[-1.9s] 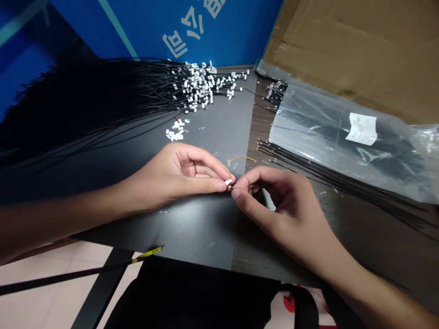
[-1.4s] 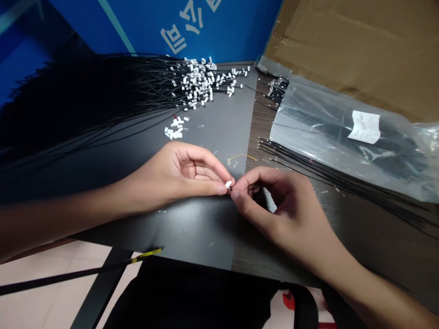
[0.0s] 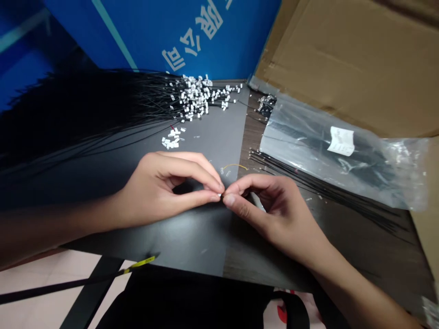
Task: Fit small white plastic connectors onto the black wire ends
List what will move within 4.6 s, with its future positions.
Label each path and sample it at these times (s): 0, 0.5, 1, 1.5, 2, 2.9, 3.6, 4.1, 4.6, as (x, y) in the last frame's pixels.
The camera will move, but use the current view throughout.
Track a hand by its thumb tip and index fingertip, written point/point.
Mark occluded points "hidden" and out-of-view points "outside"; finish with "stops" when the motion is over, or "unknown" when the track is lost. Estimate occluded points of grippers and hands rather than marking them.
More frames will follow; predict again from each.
small white plastic connector: (220, 196) (82, 55) hidden hidden hidden hidden hidden hidden hidden
thin black wire: (223, 196) (207, 202) hidden hidden hidden hidden hidden hidden hidden
small white plastic connector: hidden hidden hidden hidden hidden (220, 188) (222, 187) (225, 192) (227, 193)
thin black wire: hidden hidden (286, 156) (288, 155) (287, 157) (269, 203) (264, 208) stops
right hand: (222, 198)/(226, 203) (270, 160)/(262, 162) (280, 153)/(273, 156) (282, 153)/(276, 157) (281, 154)/(274, 157) (238, 193)/(234, 196) (233, 196)/(232, 205) (230, 202)/(231, 210) (232, 201)/(231, 209)

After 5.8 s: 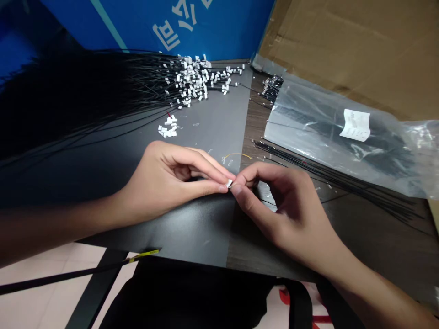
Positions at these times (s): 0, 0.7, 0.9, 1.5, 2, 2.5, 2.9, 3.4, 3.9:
small white plastic connector: (229, 184) (231, 185) (232, 184) (231, 188) (227, 184) (228, 189) (231, 188) (227, 193) hidden
thin black wire: (269, 204) (269, 204) (269, 204) (266, 201) (268, 204) (265, 204) (269, 200) (274, 203) (245, 175)
left hand: (228, 189)/(233, 189) (229, 191)/(233, 196) (227, 188)/(237, 196) (222, 193)/(237, 202) (229, 190)/(235, 197) (230, 196)/(240, 201) (230, 196)/(238, 200) (223, 194)/(236, 199) unknown
right hand: (232, 190)/(234, 203) (233, 192)/(235, 204) (234, 193)/(236, 204) (229, 198)/(235, 207) (229, 196)/(233, 202) (228, 201)/(233, 208) (229, 200)/(234, 208) (232, 194)/(235, 199) (278, 148)/(271, 151)

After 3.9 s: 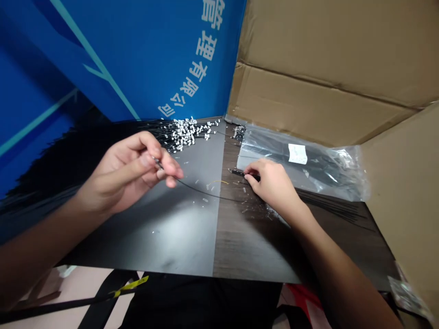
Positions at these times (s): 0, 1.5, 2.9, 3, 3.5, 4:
thin black wire: hidden (257, 174) (242, 201) (242, 202) (228, 199) (229, 203)
left hand: (168, 159)/(155, 162) (174, 169)/(174, 171) (218, 212)/(216, 204) (216, 213)/(213, 205) (214, 213)/(209, 208) (213, 210)/(211, 209)
right hand: (249, 175)/(245, 177) (251, 172)/(245, 171) (220, 201)/(219, 202) (220, 202)/(217, 205) (218, 207)/(210, 209) (217, 208)/(212, 212)

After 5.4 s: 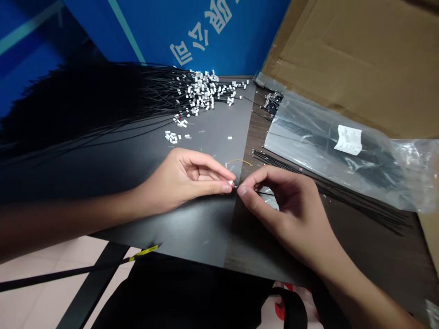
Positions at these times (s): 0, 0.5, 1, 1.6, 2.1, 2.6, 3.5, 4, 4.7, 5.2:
small white plastic connector: (231, 183) (233, 183) (233, 185) (233, 188) (233, 190) (233, 192) (233, 189) outside hidden hidden
thin black wire: (268, 194) (268, 195) (265, 195) (267, 195) (268, 196) (266, 196) (266, 195) (224, 161) hidden hidden
left hand: (231, 194)/(237, 182) (234, 194)/(237, 181) (232, 193)/(239, 182) (232, 195)/(238, 187) (233, 195)/(239, 191) (231, 197)/(237, 195) (230, 196)/(243, 186) unknown
right hand: (240, 191)/(242, 201) (237, 190)/(239, 200) (236, 192)/(238, 200) (238, 194)/(238, 202) (238, 196)/(239, 203) (238, 197)/(238, 205) (236, 192)/(233, 203) (267, 178)/(258, 172) (252, 168)/(250, 167) (225, 165)/(223, 167)

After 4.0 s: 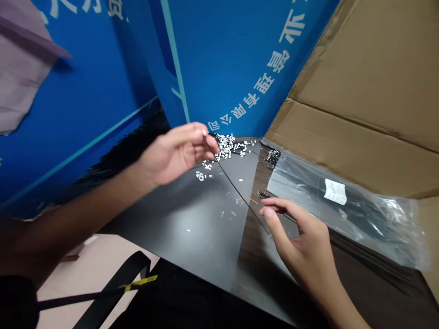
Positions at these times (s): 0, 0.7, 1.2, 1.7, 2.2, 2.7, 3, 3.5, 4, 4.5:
thin black wire: hidden hidden hidden hidden hidden hidden hidden (281, 202) (288, 200) (266, 218)
cluster of loose white connectors: (207, 165) (207, 165) (207, 165) (209, 174) (212, 184) (212, 184) (212, 184) hidden hidden hidden
left hand: (211, 133)/(207, 140) (191, 170)/(202, 145) (192, 155)/(198, 142) (193, 152)/(199, 143) (194, 153)/(199, 142) (200, 154)/(203, 143) (199, 166)/(204, 169) (213, 183)/(219, 184) (222, 183)/(225, 186) (239, 210)/(239, 201)
right hand: (268, 212)/(263, 208) (259, 205)/(258, 204) (240, 200)/(238, 202) (203, 167)/(200, 163) (216, 181)/(211, 176) (237, 183)/(229, 181) (246, 187)/(238, 184) (276, 198)/(270, 200) (278, 192)/(272, 189) (250, 207)/(248, 199)

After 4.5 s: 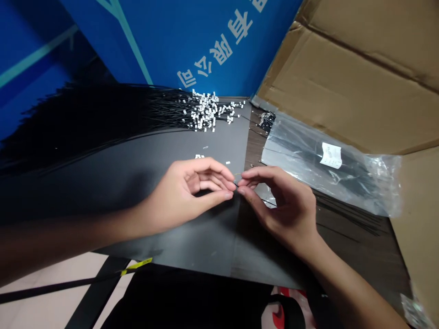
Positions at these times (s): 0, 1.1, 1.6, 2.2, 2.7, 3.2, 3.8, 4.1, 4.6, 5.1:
small white plastic connector: hidden (187, 170) (186, 171) (203, 183) (224, 198) (225, 201) (226, 199) (226, 200) (227, 204) (226, 207)
thin black wire: (268, 202) (259, 211) (262, 201) (260, 201) (232, 200) (229, 203) (229, 202) (229, 203) (229, 205) (228, 208)
left hand: (231, 195)/(231, 184) (224, 200)/(223, 204) (181, 164)/(187, 161) (204, 187)/(211, 186) (226, 203)/(231, 198) (226, 205)/(232, 201) (224, 206)/(232, 198) (226, 207)/(232, 199) (227, 210)/(233, 203) (226, 213)/(228, 213)
right hand: (244, 190)/(242, 181) (230, 203)/(228, 206) (240, 189)/(241, 195) (235, 194)/(237, 198) (225, 209)/(231, 213) (224, 212)/(229, 213) (228, 210)/(229, 211) (228, 213)/(229, 213) (228, 212)/(231, 217) (229, 219)/(230, 221)

